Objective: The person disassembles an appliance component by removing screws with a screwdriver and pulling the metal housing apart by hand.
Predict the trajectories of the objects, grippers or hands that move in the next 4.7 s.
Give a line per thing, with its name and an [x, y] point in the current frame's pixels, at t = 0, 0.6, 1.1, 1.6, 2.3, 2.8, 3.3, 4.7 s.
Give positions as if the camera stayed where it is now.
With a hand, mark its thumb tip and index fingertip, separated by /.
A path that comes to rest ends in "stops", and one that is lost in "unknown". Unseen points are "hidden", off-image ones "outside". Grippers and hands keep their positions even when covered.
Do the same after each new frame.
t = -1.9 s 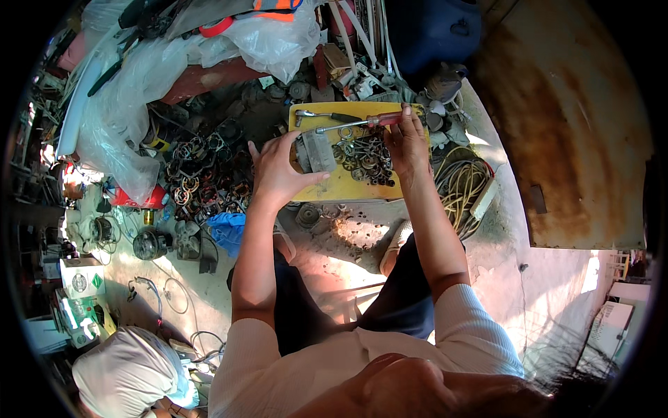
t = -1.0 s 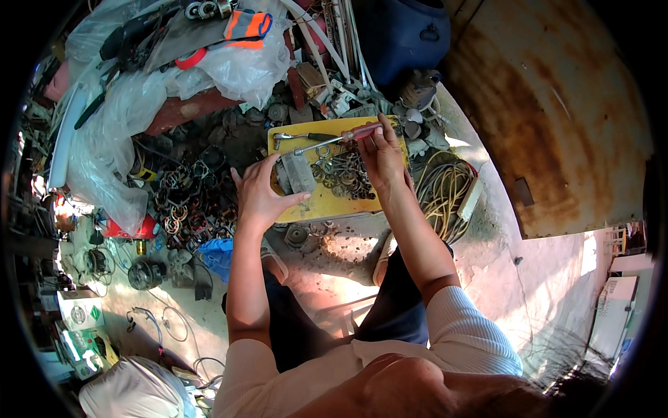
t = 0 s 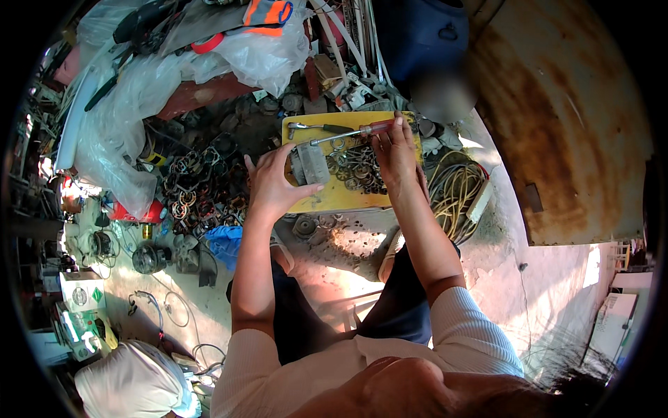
red-handled nut driver: [355, 132] [360, 131] [356, 131] [356, 132] [355, 134] [355, 132] [356, 133] [384, 184]
round grey metal motor end cover: [320, 162] [323, 161] [321, 163] [320, 163] [321, 163] [321, 163] hidden [329, 174]
right hand: [396, 123]/[395, 115] [401, 119]/[399, 111] [396, 119]/[396, 111] [396, 120]/[396, 112] [395, 121]/[395, 112] [397, 120]/[396, 112] [398, 121]/[397, 113] [352, 152]/[356, 152]

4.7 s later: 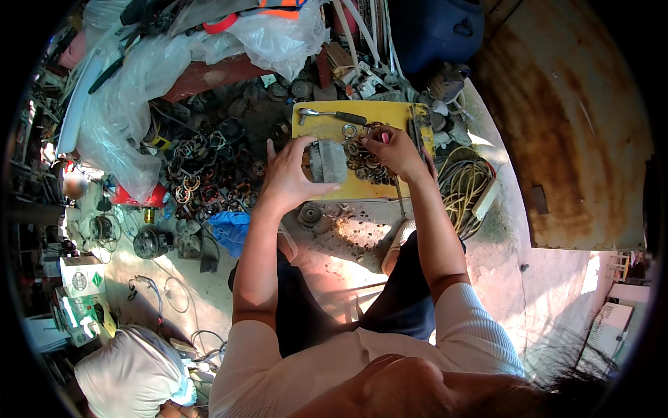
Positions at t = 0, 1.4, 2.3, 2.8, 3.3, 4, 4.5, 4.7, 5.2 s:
red-handled nut driver: [395, 176] [356, 167] [354, 168] [356, 166] [356, 165] [414, 128] [425, 117] [418, 147] [401, 150]
long thin metal screw: hidden [315, 142] [311, 144] [321, 143] [327, 152] [372, 132] hidden hidden hidden
left hand: [332, 187]/[313, 139] [309, 143]/[309, 141] [301, 146]/[298, 143] [304, 147]/[304, 142] [315, 156]/[314, 149] [330, 178]/[314, 140] [327, 178]/[311, 140] [326, 178]/[308, 141] [320, 178]/[305, 140]
right hand: [363, 141]/[367, 142] [322, 185]/[338, 137] [324, 180]/[337, 140] [326, 179]/[340, 140] [335, 163]/[339, 153] [380, 133]/[390, 138] [461, 115]/[441, 119] [427, 144]/[428, 130] [382, 166]/[386, 138]

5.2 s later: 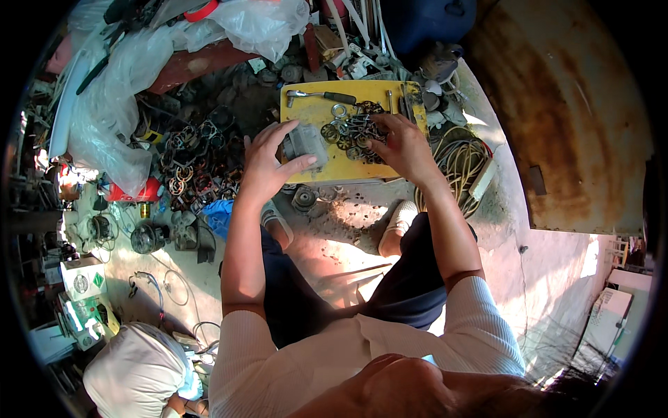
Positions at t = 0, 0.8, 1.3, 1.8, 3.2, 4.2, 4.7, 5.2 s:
grey metal motor body with stator: [300, 147] [302, 144] [313, 136] [315, 148] [318, 141] [302, 130] [304, 136] [296, 139]
round grey metal motor end cover: [316, 144] [320, 143] [333, 132] [335, 143] [341, 137] [342, 120] [337, 122] [334, 127]
left hand: [309, 160]/[292, 122] [309, 177]/[293, 119] [318, 160]/[309, 124] [325, 173]/[314, 135] [328, 168]/[316, 129] [319, 144]/[296, 121] [314, 145]/[307, 121] [308, 142]/[303, 119]
right hand: [373, 145]/[376, 117] [321, 170]/[318, 116] [326, 157]/[320, 122] [328, 165]/[323, 130] [337, 162]/[328, 122] [329, 145]/[345, 100] [327, 144]/[333, 105] [328, 154]/[332, 104]

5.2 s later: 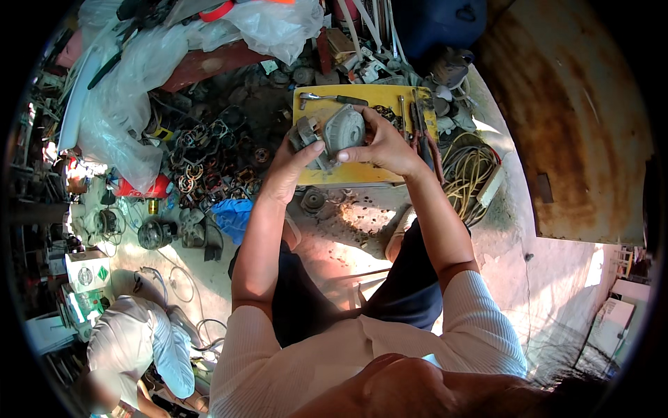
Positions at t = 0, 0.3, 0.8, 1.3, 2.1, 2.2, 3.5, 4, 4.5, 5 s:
grey metal motor body with stator: [308, 141] [304, 139] [276, 131] [259, 131] [316, 146] [317, 146] [316, 139] [332, 152] [335, 158] [339, 167]
round grey metal motor end cover: [345, 131] [347, 129] [349, 120] [312, 153] hidden hidden hidden hidden hidden hidden
left hand: [320, 145]/[314, 121] [321, 147]/[313, 118] [296, 126]/[273, 116] [254, 120]/[256, 115] [324, 165]/[310, 121] [328, 167]/[313, 122] [329, 150]/[309, 117] [341, 183]/[322, 123] [342, 191]/[325, 131] [343, 202]/[330, 139]
right hand: [339, 156]/[343, 108] [346, 148]/[346, 109] [343, 132]/[354, 110] [320, 166]/[316, 152] [325, 186]/[332, 120] [326, 189]/[332, 121] [333, 182]/[343, 131] [336, 186]/[341, 126] [339, 193]/[339, 129] [346, 201]/[346, 137]

